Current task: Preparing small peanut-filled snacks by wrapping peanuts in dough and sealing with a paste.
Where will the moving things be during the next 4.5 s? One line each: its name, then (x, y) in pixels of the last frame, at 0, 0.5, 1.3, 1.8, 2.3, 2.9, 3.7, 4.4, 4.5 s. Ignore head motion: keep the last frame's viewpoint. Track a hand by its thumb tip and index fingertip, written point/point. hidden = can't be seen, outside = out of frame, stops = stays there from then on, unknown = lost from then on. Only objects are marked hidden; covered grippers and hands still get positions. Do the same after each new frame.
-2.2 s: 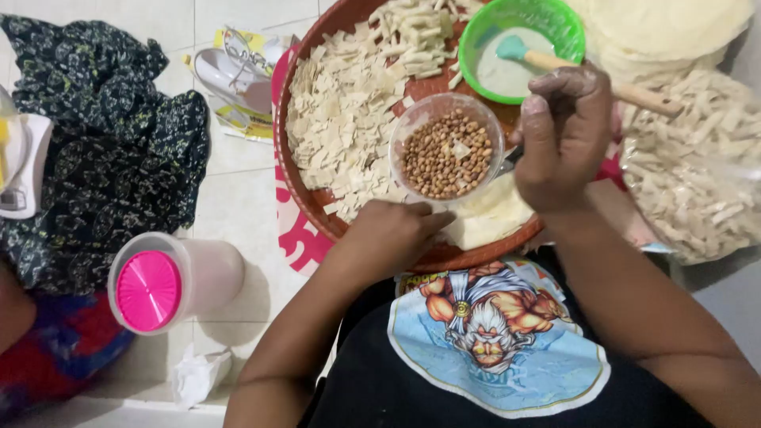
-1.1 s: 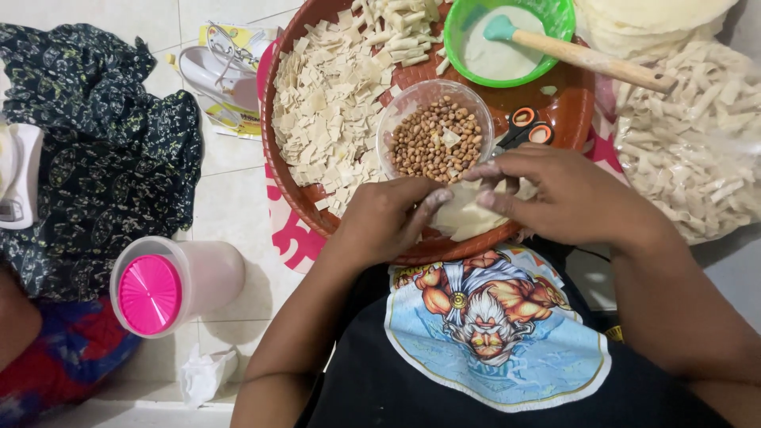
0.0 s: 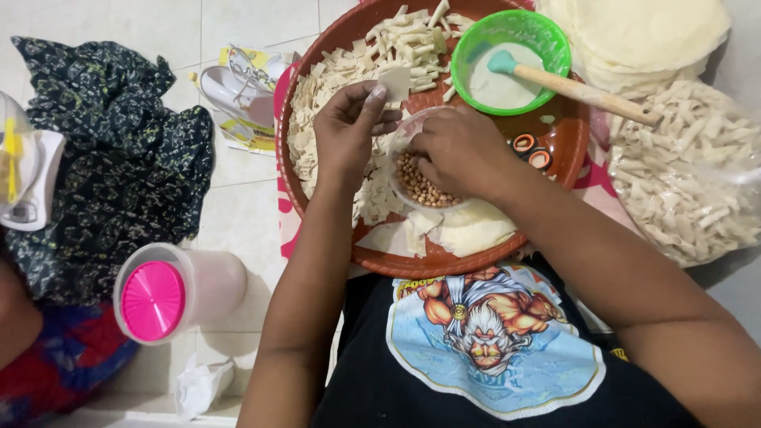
small square dough wrapper: (392, 84) (392, 93) (397, 96) (399, 93) (402, 95) (402, 91) (404, 100) stops
left hand: (379, 93)/(377, 91) (377, 98)/(377, 95) (385, 102)/(382, 98) (383, 106)/(381, 94) (384, 106)/(383, 93) (391, 118)/(385, 92) (401, 120)/(403, 105) (406, 116)/(406, 105) (404, 115)/(403, 101)
right hand: (421, 163)/(423, 148) (414, 173)/(409, 160) (413, 171)/(416, 152) (424, 104)/(426, 94) (421, 111)/(418, 98) (422, 112)/(418, 96) (422, 113)/(422, 91) (424, 108)/(428, 65) (424, 112)/(429, 64)

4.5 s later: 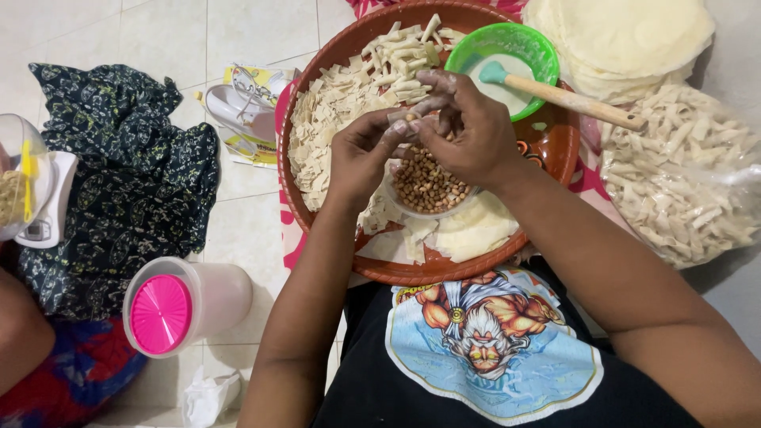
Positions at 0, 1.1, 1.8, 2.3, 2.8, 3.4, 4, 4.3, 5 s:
wooden-handled spatula with teal tip: (561, 96) (561, 96) (561, 96) (561, 96) (561, 96) (561, 96) (576, 79) (596, 69) (653, 38)
small square dough wrapper: (403, 118) (403, 120) (392, 112) (402, 113) (397, 105) (421, 104) (467, 53) (480, 64) (480, 64)
left hand: (402, 127)/(400, 114) (401, 126)/(399, 118) (379, 113)/(382, 104) (387, 114)/(380, 110) (378, 109)/(377, 105) (405, 110)/(406, 101) (454, 48)/(455, 41) (469, 57)/(469, 49) (468, 61)/(469, 55)
right hand: (420, 123)/(424, 78) (416, 118)/(411, 109) (433, 151)/(432, 142) (428, 154)/(427, 144) (424, 149)/(428, 141) (590, 172)/(621, 133) (597, 65)/(598, 65) (617, 55)/(616, 59) (724, 30)/(713, 24)

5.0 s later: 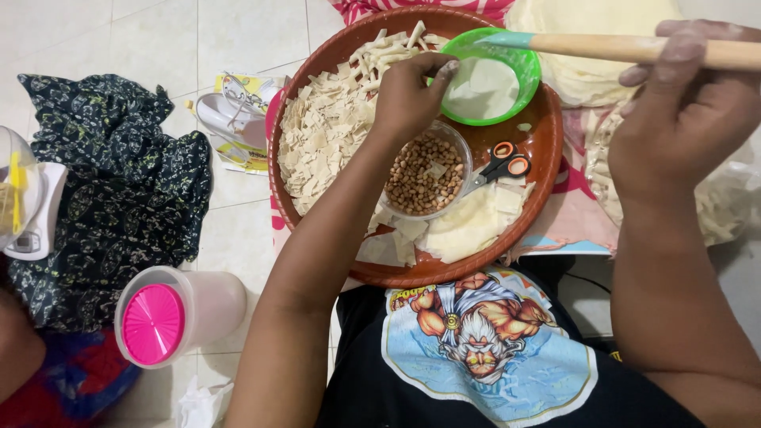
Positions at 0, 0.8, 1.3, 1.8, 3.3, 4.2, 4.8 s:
wooden-handled spatula with teal tip: (624, 49) (566, 106) (537, 112) stops
small square dough wrapper: (464, 73) (468, 73) (460, 58) (405, 94) (390, 133) (401, 128) (406, 125)
left hand: (452, 69)/(453, 63) (458, 67)/(456, 66) (437, 59)/(449, 54) (391, 95)/(398, 87) (371, 129)/(375, 123) (393, 143)/(385, 132) (393, 145)/(382, 132)
right hand: (691, 40)/(681, 34) (608, 100)/(592, 94) (545, 149)/(559, 175) (432, 169)/(427, 157) (413, 137)/(414, 128) (409, 139)/(414, 135) (403, 144)/(407, 129)

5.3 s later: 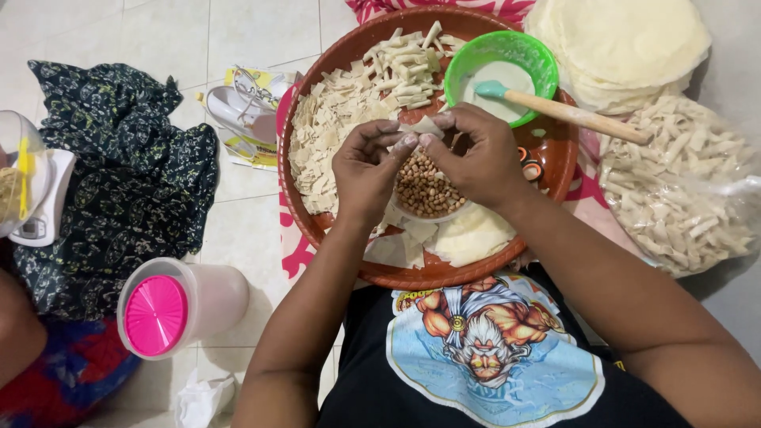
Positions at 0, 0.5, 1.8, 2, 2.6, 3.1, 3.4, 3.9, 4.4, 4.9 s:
left hand: (413, 141)/(394, 127) (405, 138)/(386, 120) (413, 143)/(386, 132) (416, 146)/(395, 149) (414, 149)/(397, 150) (413, 144)/(402, 140) (412, 147)/(404, 141) (406, 149)/(377, 126) (408, 144)/(374, 132) (406, 147)/(374, 133)
right hand: (425, 137)/(431, 131) (423, 135)/(429, 128) (423, 141)/(424, 133) (424, 139)/(425, 133) (427, 138)/(423, 131) (423, 146)/(418, 128) (424, 146)/(418, 126) (422, 147)/(415, 133) (426, 143)/(418, 130) (422, 148)/(421, 130)

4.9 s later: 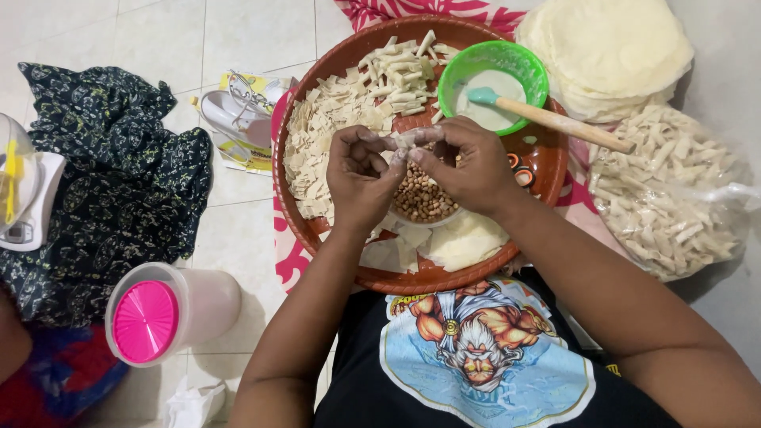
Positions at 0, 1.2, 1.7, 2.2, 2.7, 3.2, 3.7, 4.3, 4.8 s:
left hand: (401, 153)/(370, 138) (408, 153)/(366, 134) (400, 153)/(370, 130) (407, 157)/(374, 129) (409, 157)/(370, 131) (406, 154)/(377, 132) (403, 156)/(380, 129) (404, 155)/(397, 141) (407, 163)/(400, 154)

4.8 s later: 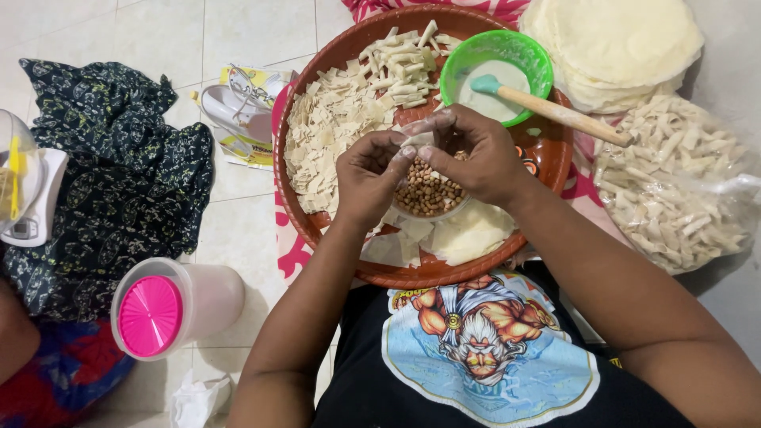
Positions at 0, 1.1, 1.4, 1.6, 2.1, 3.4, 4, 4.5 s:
small square dough wrapper: (417, 140) (414, 155) (416, 155) (417, 154) (415, 153) (416, 140) stops
right hand: (423, 155)/(422, 132) (426, 161)/(428, 147) (428, 154)/(428, 145) (427, 153)/(429, 143) (421, 157)/(424, 144) (422, 143)/(420, 128) (427, 142)/(431, 136) (430, 133)/(434, 135)

